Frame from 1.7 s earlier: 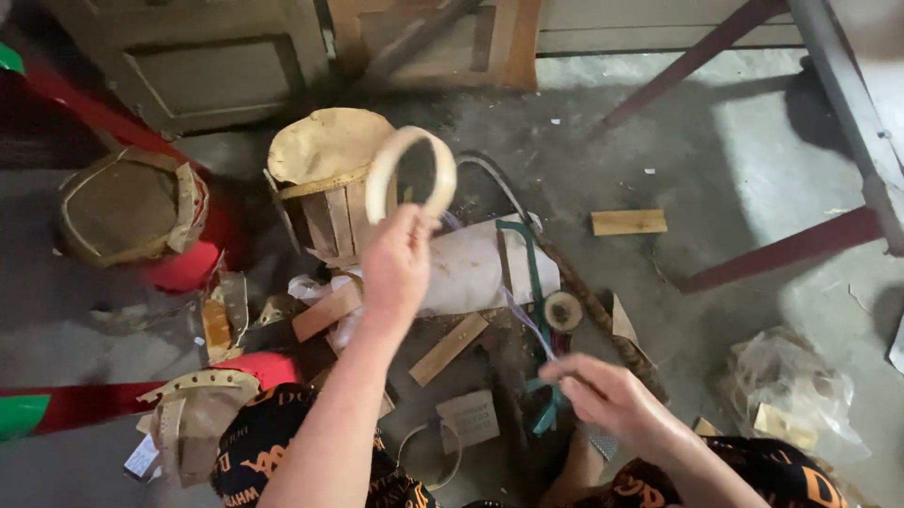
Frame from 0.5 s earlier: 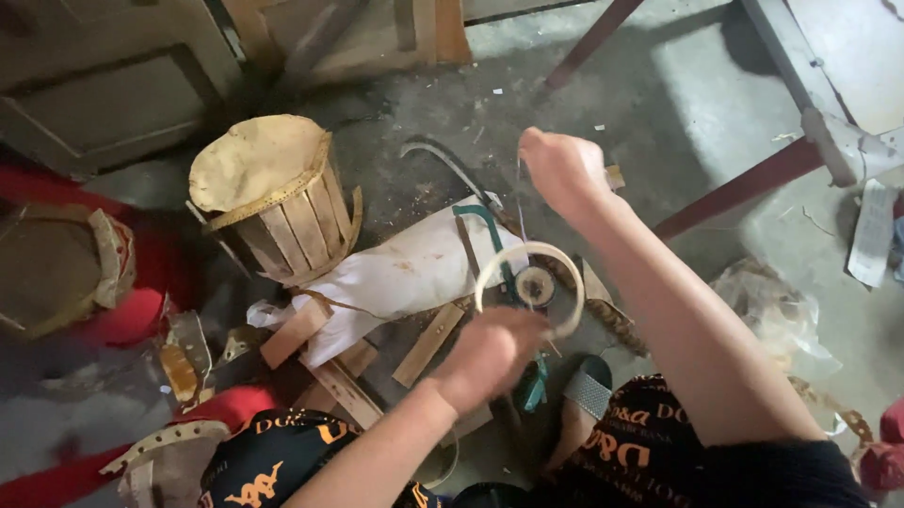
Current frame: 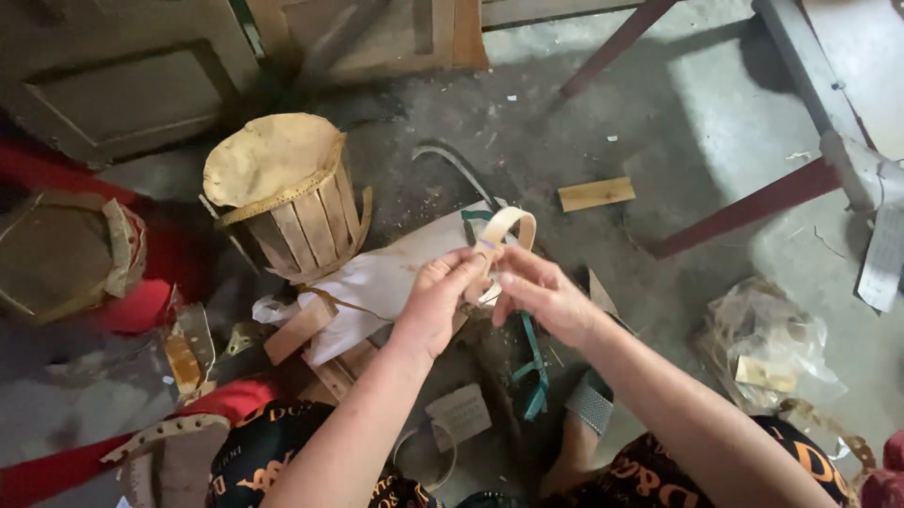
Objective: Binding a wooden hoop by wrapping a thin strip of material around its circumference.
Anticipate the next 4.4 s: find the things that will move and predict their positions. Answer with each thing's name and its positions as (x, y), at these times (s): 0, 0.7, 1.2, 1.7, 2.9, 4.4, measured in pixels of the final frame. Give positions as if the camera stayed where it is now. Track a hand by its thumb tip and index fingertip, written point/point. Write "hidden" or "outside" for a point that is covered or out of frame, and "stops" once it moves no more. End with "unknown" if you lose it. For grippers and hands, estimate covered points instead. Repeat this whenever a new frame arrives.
pale wooden hoop: (501, 251) (493, 253) (480, 243) (464, 238) (491, 261) (565, 359)
thin purple binding strip: (489, 247) (496, 264) (489, 276) (488, 294) (549, 328) (591, 330)
left hand: (483, 255)/(486, 250) (476, 265)/(483, 267) (470, 266)/(478, 268) (477, 278)/(477, 278) (498, 312)/(501, 312) (567, 421)/(597, 387)
right hand: (499, 276)/(485, 257) (526, 261)/(514, 271) (511, 273)/(502, 281) (515, 325)/(499, 317) (629, 378)/(617, 371) (599, 193)/(602, 190)

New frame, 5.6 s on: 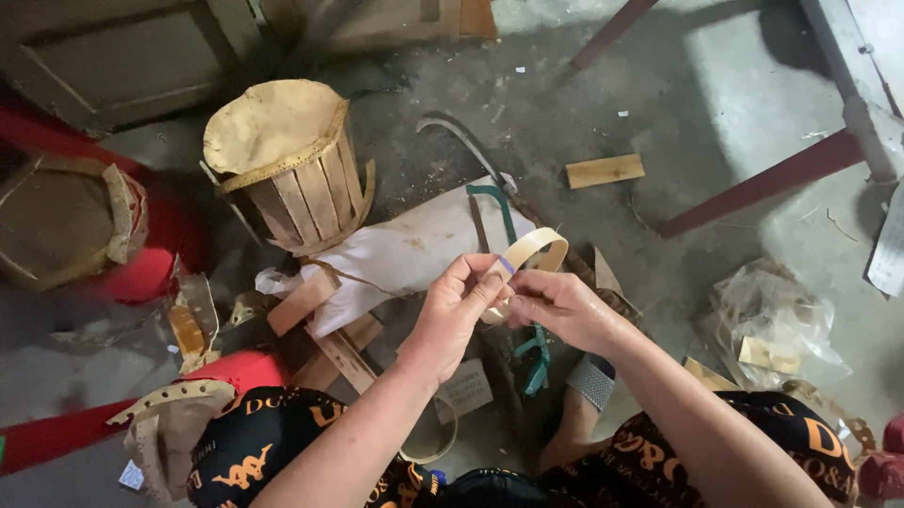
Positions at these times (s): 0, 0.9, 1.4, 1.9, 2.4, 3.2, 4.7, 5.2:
pale wooden hoop: (524, 268) (489, 234) (538, 269) (542, 271) (552, 277) (499, 235) (516, 267) (510, 250)
thin purple binding strip: (508, 271) (528, 286) (552, 283) (567, 292) (567, 273) (494, 270) (506, 275) (507, 281)
left hand: (497, 274)/(503, 265) (514, 281)/(510, 278) (530, 327)/(539, 318) (534, 327)/(544, 321) (540, 323)/(557, 328) (478, 267)/(482, 251) (497, 274)/(500, 269) (493, 271)/(498, 270)
right hand: (511, 301)/(503, 308) (545, 311)/(540, 311) (585, 222)/(571, 228) (623, 203)/(610, 212) (588, 212)/(582, 214) (536, 294)/(526, 264) (523, 314)/(514, 319) (534, 322)/(526, 310)

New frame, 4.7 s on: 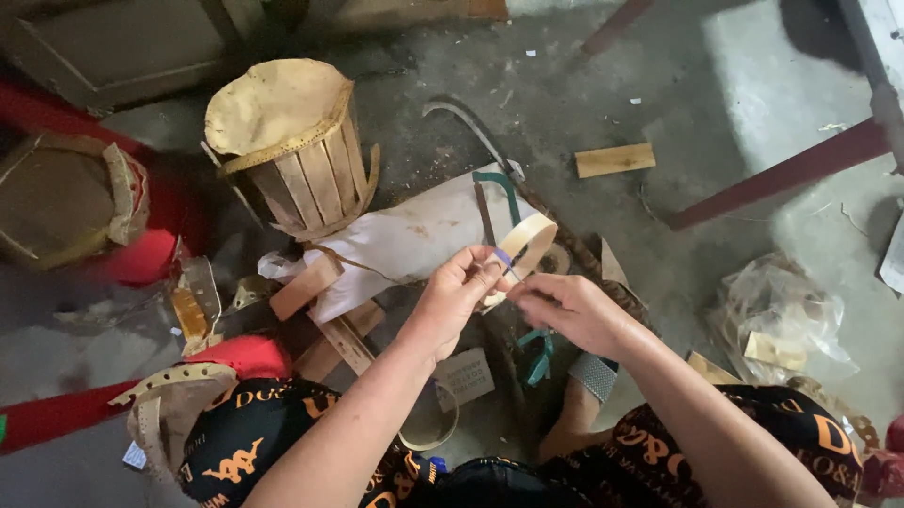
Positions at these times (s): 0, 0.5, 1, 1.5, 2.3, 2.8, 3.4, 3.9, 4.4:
pale wooden hoop: (517, 257) (511, 239) (509, 239) (532, 254) (544, 268) (487, 259) (510, 258) (471, 216) (497, 236)
thin purple binding strip: (507, 265) (507, 271) (529, 280) (553, 277) (556, 271) (597, 281) (494, 258) (483, 263) (527, 282)
left hand: (498, 264)/(501, 259) (493, 261)/(498, 260) (524, 290)/(519, 288) (526, 310)/(535, 307) (538, 319)/(542, 322) (488, 301)/(493, 296) (486, 261)/(491, 261) (460, 239)/(465, 234) (512, 285)/(508, 283)
right hand: (523, 304)/(515, 309) (534, 313)/(527, 300) (551, 299)/(533, 306) (589, 218)/(567, 237) (577, 222)/(558, 239) (726, 196)/(697, 180) (527, 298)/(511, 268) (513, 296)/(499, 298) (558, 294)/(542, 296)

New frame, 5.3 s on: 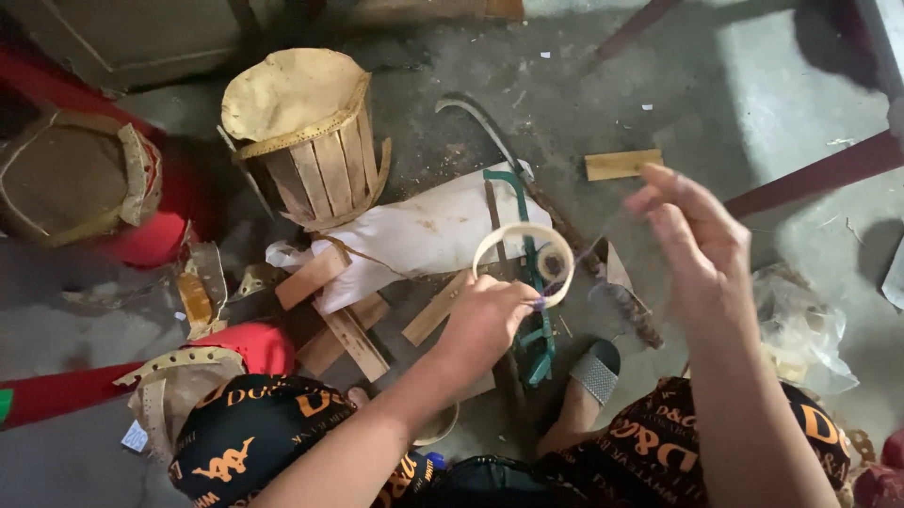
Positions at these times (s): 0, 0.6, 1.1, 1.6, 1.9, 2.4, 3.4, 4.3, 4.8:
pale wooden hoop: (523, 265) (524, 259) (473, 215) (540, 255) (552, 264) (514, 229) (464, 201) (552, 266) (546, 298)
thin purple binding strip: (576, 264) (510, 265) (503, 265) (554, 310) (556, 289) (501, 247) (500, 258) (563, 302) (579, 285)
left hand: (526, 311)/(533, 303) (505, 265)/(508, 267) (489, 257)/(486, 252) (535, 308)/(539, 303) (544, 315)/(563, 307) (495, 252)/(499, 246) (471, 235)/(475, 226) (553, 318)/(550, 310) (553, 336)/(548, 331)
right hand: (660, 218)/(653, 168) (507, 300)/(508, 292) (528, 306)/(517, 302) (569, 263)/(559, 263) (575, 248)/(575, 246) (554, 250)/(552, 248) (521, 291)/(514, 289) (595, 238)/(574, 260) (659, 205)/(625, 175)

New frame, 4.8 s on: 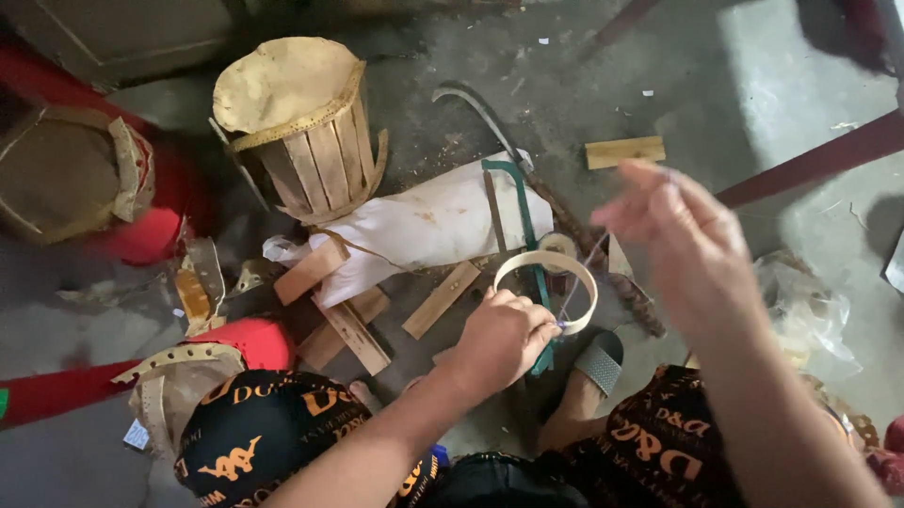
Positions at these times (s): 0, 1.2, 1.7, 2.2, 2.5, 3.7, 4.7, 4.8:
pale wooden hoop: (545, 292) (606, 270) (555, 217) (545, 223) (556, 224) (601, 275) (545, 213) (532, 196)
thin purple binding strip: (579, 279) (564, 277) (539, 252) (557, 259) (564, 278) (632, 254) (528, 224) (523, 230)
left hand: (553, 330)/(547, 326) (564, 270)/(560, 290) (525, 239)/(524, 252) (551, 257)/(549, 253) (550, 275)/(563, 267) (581, 333)/(596, 317) (514, 225)/(522, 217) (504, 219)/(513, 209)
right hand: (660, 197)/(625, 167) (557, 288)/(538, 239) (563, 294)/(553, 288) (573, 291)/(561, 285) (579, 271)/(564, 274) (719, 167)/(699, 166) (554, 256)/(538, 247) (549, 266)/(534, 265)

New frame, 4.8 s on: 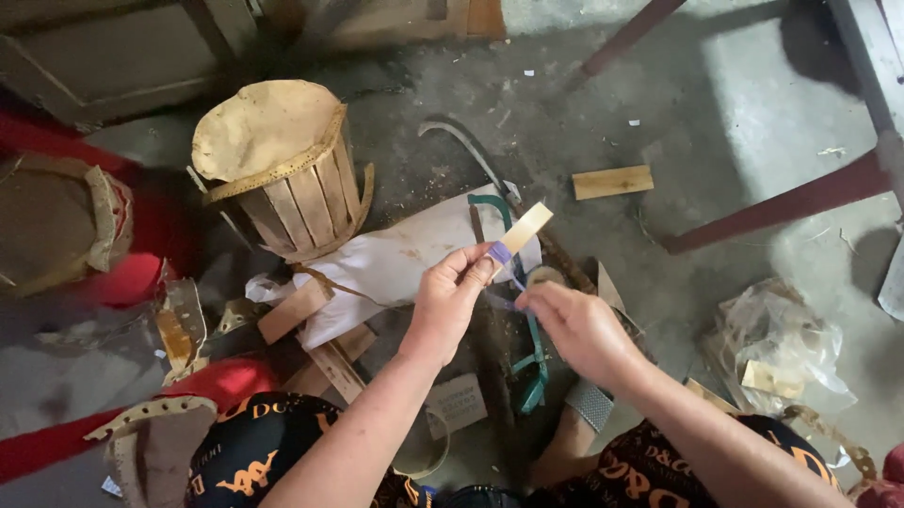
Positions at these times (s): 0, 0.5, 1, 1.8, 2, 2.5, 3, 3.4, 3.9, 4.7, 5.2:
pale wooden hoop: (517, 237) (497, 226) (554, 270) (573, 295) (587, 306) (521, 235) (515, 234) (509, 235) (559, 277) (550, 334) (540, 268)
thin purple binding strip: (508, 271) (524, 279) (576, 309) (608, 312) (611, 311) (509, 259) (512, 267) (538, 284) (571, 306) (566, 358) (514, 273)
left hand: (489, 261)/(498, 249) (498, 262)/(500, 255) (552, 320)/(562, 299) (554, 355)/(567, 344) (564, 367)/(585, 352) (495, 266)/(499, 257) (497, 262)/(497, 248) (517, 279)/(515, 273) (561, 328)/(556, 321) (547, 359)/(553, 356) (503, 272)/(509, 272)
right hand: (535, 309)/(521, 306) (553, 317)/(552, 320) (603, 281)/(605, 284) (714, 232)/(688, 244) (714, 218)/(694, 225) (607, 268)/(595, 249) (530, 309)/(522, 305) (566, 319)/(552, 316) (595, 268)/(587, 280) (706, 209)/(714, 165) (524, 302)/(522, 274)

